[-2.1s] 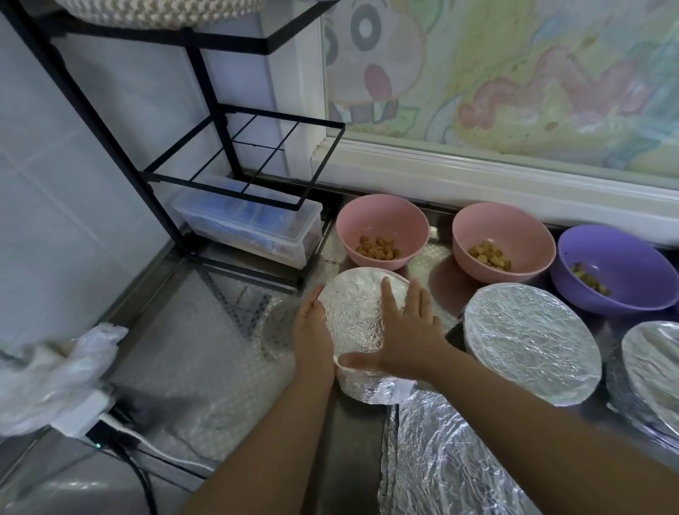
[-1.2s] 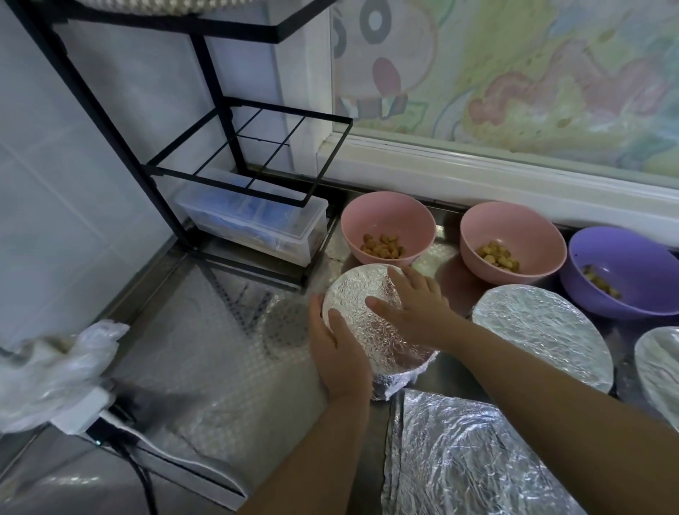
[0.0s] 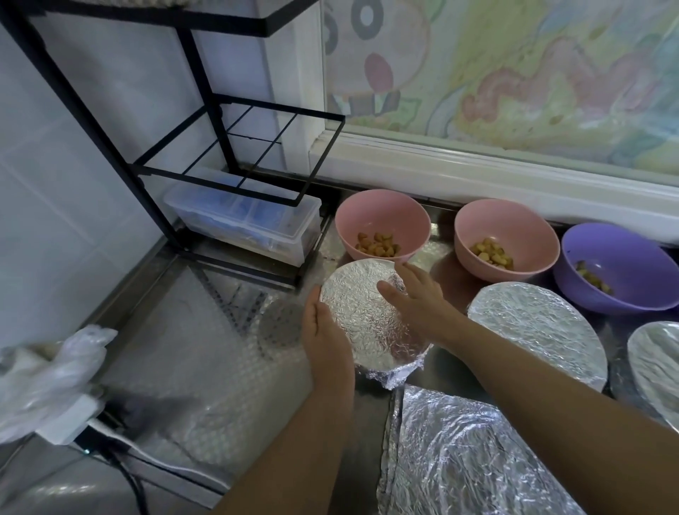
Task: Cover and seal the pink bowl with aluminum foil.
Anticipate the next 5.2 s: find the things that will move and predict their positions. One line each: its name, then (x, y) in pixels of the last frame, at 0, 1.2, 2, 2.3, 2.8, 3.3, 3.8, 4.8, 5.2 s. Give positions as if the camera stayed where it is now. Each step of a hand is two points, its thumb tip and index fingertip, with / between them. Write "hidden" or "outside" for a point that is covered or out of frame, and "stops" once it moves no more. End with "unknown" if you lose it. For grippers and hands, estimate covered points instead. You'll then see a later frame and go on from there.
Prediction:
foil-covered bowl: (375, 316) (392, 312) stops
left hand: (321, 306)/(321, 284) (338, 272)/(358, 275) (349, 366)/(348, 351) (360, 365)/(353, 349) (348, 355)/(345, 349) (365, 348)/(365, 345) (332, 326)/(364, 329) (324, 262)/(347, 283) (332, 267)/(358, 287)
right hand: (377, 286)/(393, 263) (357, 340)/(389, 253) (343, 343)/(380, 259) (343, 343)/(380, 259) (343, 343)/(380, 259) (344, 343)/(380, 260) (343, 343)/(382, 260) (344, 319)/(393, 250) (339, 338)/(377, 253)

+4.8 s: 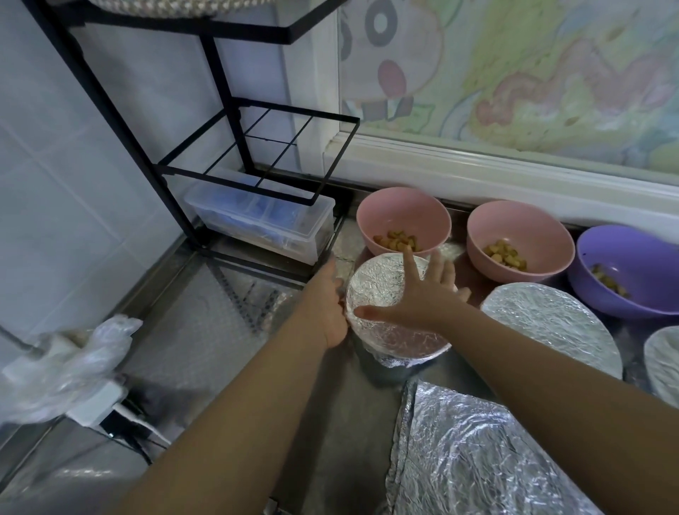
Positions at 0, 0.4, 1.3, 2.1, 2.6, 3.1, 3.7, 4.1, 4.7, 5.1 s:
left hand: (337, 260)/(359, 282) (345, 265)/(370, 285) (356, 345)/(358, 327) (374, 358)/(372, 350) (376, 349)/(357, 342) (374, 354)/(364, 333) (344, 303)/(365, 293) (354, 308)/(359, 286) (362, 346)/(364, 326) (378, 376)/(369, 355)
right hand: (357, 316)/(406, 249) (351, 335)/(389, 252) (358, 333)/(398, 256) (357, 333)/(398, 258) (357, 333)/(398, 259) (357, 333)/(398, 258) (355, 332)/(399, 256) (352, 326)/(402, 257) (358, 337)/(398, 257) (360, 337)/(399, 259)

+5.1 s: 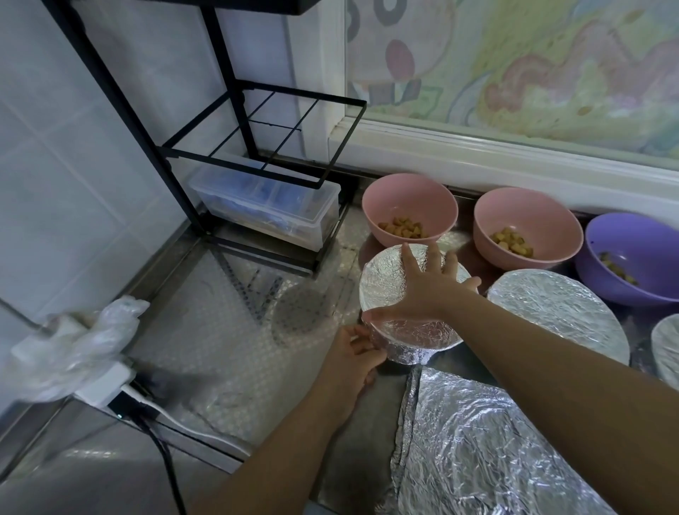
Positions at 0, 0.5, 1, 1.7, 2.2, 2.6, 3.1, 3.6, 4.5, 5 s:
left hand: (383, 361)/(373, 341) (387, 365)/(394, 340) (389, 351)/(384, 346) (382, 348)/(389, 345) (365, 300)/(407, 315) (362, 292)/(400, 317) (357, 286)/(392, 326) (355, 286)/(362, 279) (353, 325)/(367, 329) (372, 341)/(378, 345)
right hand: (365, 322)/(404, 246) (364, 322)/(403, 247) (365, 321)/(404, 248) (364, 323)/(404, 249) (365, 323)/(406, 247) (365, 323)/(406, 248) (362, 321)/(407, 248) (374, 284)/(420, 245) (362, 318)/(392, 236) (359, 324)/(391, 241)

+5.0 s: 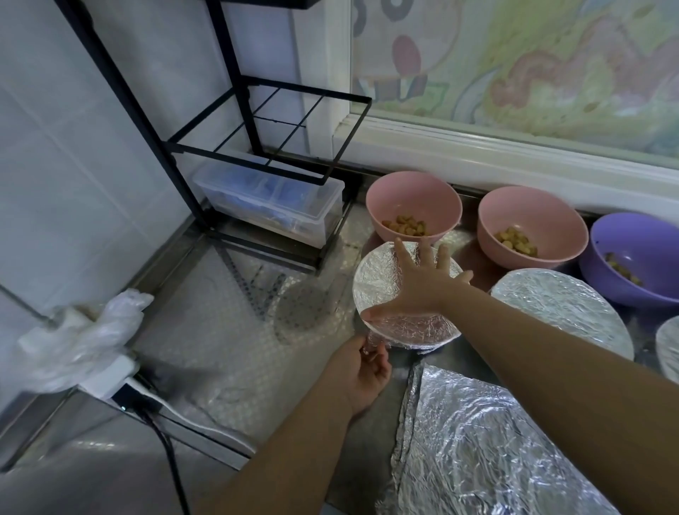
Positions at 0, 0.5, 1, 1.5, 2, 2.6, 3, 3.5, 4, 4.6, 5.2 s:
left hand: (374, 339)/(380, 342) (374, 335)/(372, 331) (366, 319)/(371, 322) (368, 338)/(372, 327) (370, 340)/(369, 338) (369, 335)/(365, 328) (363, 316)/(376, 316) (350, 273)/(372, 297) (351, 269)/(380, 283) (354, 260)/(373, 270) (342, 264)/(350, 258)
right hand: (362, 321)/(395, 238) (362, 321)/(396, 242) (362, 323)/(396, 244) (362, 323)/(395, 245) (363, 322)/(396, 246) (362, 322)/(395, 245) (363, 323)/(396, 245) (361, 321)/(398, 245) (359, 320)/(398, 245) (364, 308)/(414, 244) (363, 307)/(410, 232)

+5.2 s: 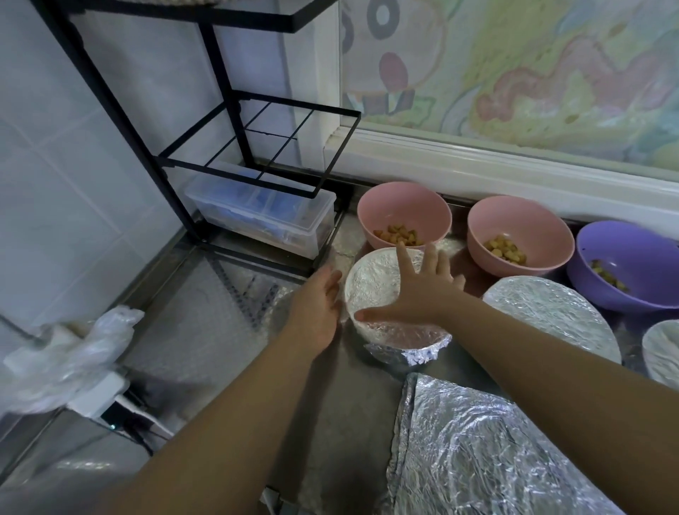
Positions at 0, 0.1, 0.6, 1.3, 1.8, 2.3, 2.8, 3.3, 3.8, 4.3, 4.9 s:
foil-covered bowl: (400, 304) (398, 304) (399, 302) (400, 302) (400, 302) (400, 302) (400, 301) (400, 301) (401, 302) (396, 313) (398, 322)
left hand: (334, 276)/(341, 270) (336, 307)/(344, 305) (366, 341)/(376, 346) (384, 366)/(374, 353) (370, 351)/(370, 351) (379, 354)/(376, 349) (377, 348)/(372, 345) (345, 329)/(358, 340) (343, 287)/(368, 329) (352, 289)/(373, 301) (339, 293)/(347, 278)
right hand: (355, 319)/(400, 243) (348, 321)/(388, 241) (346, 328)/(386, 250) (346, 328)/(385, 252) (346, 328)/(385, 253) (347, 328)/(386, 252) (347, 328)/(386, 253) (347, 329)/(386, 253) (348, 326)/(387, 252) (374, 307)/(417, 256) (423, 271)/(416, 284)

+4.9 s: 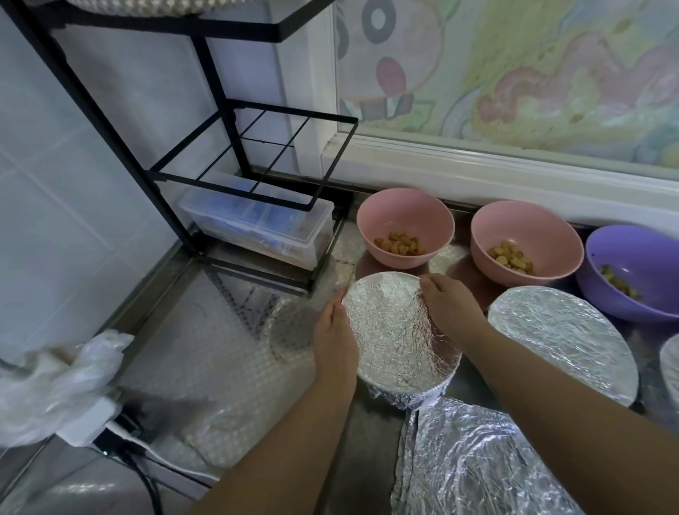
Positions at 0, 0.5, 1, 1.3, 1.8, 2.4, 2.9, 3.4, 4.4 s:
foil-covered bowl: (401, 336) (399, 336) (396, 335) (395, 329) (397, 328) (404, 318) stops
left hand: (339, 306)/(348, 290) (352, 300)/(364, 280) (354, 276)/(374, 273) (320, 288)/(335, 283) (336, 300)/(356, 301) (321, 269)/(343, 264) (352, 340)/(363, 350) (368, 375)/(352, 352) (353, 352)/(354, 353)
right hand: (426, 281)/(419, 294) (431, 282)/(423, 290) (434, 290)/(423, 300) (365, 301)/(400, 252) (339, 331)/(376, 261) (375, 301)/(426, 255) (344, 331)/(388, 250) stops

